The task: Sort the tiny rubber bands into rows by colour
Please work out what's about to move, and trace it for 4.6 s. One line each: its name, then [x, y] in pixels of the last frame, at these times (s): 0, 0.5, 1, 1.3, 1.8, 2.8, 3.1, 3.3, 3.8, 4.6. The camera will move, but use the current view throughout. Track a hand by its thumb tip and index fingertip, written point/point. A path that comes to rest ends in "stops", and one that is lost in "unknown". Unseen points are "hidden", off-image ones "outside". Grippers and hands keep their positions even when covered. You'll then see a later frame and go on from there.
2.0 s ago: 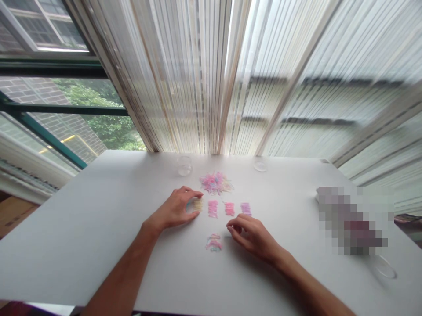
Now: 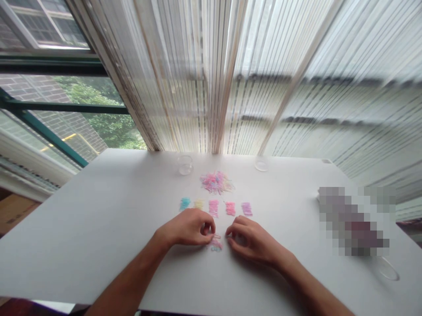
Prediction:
tiny teal rubber band: hidden [217, 233] [225, 233] [225, 230] [228, 228] [227, 225] stops
left hand: [208, 238]/[211, 238] [212, 235]/[214, 234] [221, 236]/[224, 236] [220, 232]/[222, 233] [224, 230]/[225, 230] [222, 227]/[225, 226] [220, 227]/[222, 227] [219, 227]/[222, 227] [218, 226]/[220, 227] [220, 225]/[222, 223]
right hand: [233, 240]/[227, 239] [237, 237]/[233, 238] [233, 234]/[231, 236] [231, 233]/[229, 234] [232, 230]/[231, 233] [231, 228]/[229, 229] [232, 226]/[231, 228] stops

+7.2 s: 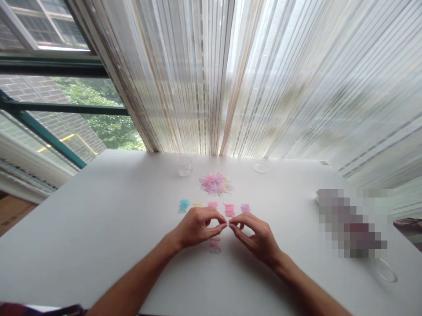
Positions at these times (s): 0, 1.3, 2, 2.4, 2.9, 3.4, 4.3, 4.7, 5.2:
tiny teal rubber band: [228, 224] [181, 208] [182, 210] hidden hidden hidden hidden hidden hidden
left hand: [224, 226]/[226, 226] [180, 207]/[177, 210] [179, 211]/[179, 211] [186, 206]/[183, 209] [206, 238]/[207, 239] [207, 240]/[208, 243] [213, 250]/[213, 244] [213, 244]/[212, 244] [213, 237]/[213, 238]
right hand: [232, 225]/[230, 226] [231, 226]/[228, 230] [231, 227]/[228, 232] [230, 228]/[227, 232] [227, 237]/[220, 238] [224, 239]/[220, 242] [225, 239]/[221, 241] [225, 238]/[222, 239] [224, 238]/[220, 237]

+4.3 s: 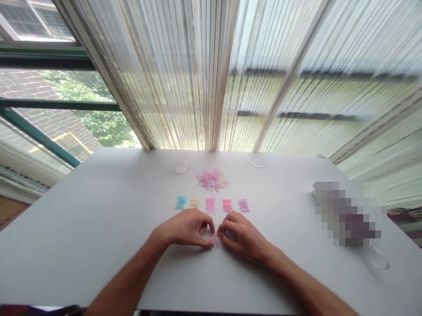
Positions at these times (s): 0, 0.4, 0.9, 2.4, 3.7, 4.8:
tiny yellow rubber band: hidden [215, 235] [216, 230] [219, 225] [194, 201] [194, 205]
left hand: [210, 245]/[211, 239] [210, 240]/[210, 239] [211, 233]/[211, 234] [213, 228]/[213, 227] [192, 202]/[190, 203] [190, 206]/[190, 206]
right hand: [223, 234]/[219, 236] [223, 233]/[220, 235] [221, 233]/[218, 232] [225, 225]/[223, 228] stops

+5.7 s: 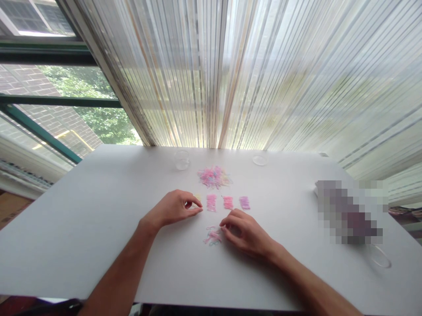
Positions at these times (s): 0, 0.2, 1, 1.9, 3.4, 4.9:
tiny yellow rubber band: hidden hidden [218, 233] [221, 230] [221, 224] [221, 224]
left hand: [200, 210]/[200, 210] [209, 230]/[212, 228] [214, 235]/[212, 235] [215, 234]/[216, 227] [210, 224]/[211, 225] [217, 227]/[218, 224]
right hand: [226, 228]/[221, 230] [224, 236]/[221, 237] [227, 237]/[224, 238] [227, 230]/[226, 231] [231, 225]/[230, 228] [226, 223]/[225, 226]

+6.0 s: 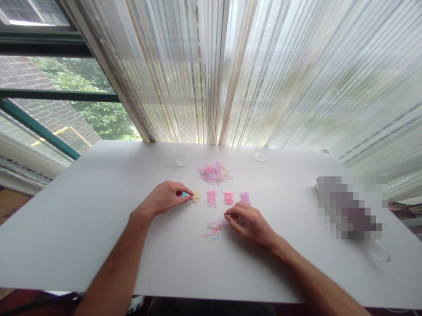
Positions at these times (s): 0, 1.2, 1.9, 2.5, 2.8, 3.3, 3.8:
tiny teal rubber band: hidden [219, 228] [223, 223] [223, 220] [221, 220] [185, 192] [183, 193]
left hand: [192, 198]/[191, 197] [214, 230]/[213, 231] [216, 224]/[217, 226] [215, 222]/[217, 223] [216, 221]/[217, 222] [184, 193]/[181, 194] [182, 194]/[179, 193]
right hand: [229, 216]/[226, 221] [228, 229]/[227, 229] [229, 223]/[229, 225] [230, 222]/[229, 225] [229, 222]/[227, 223] stops

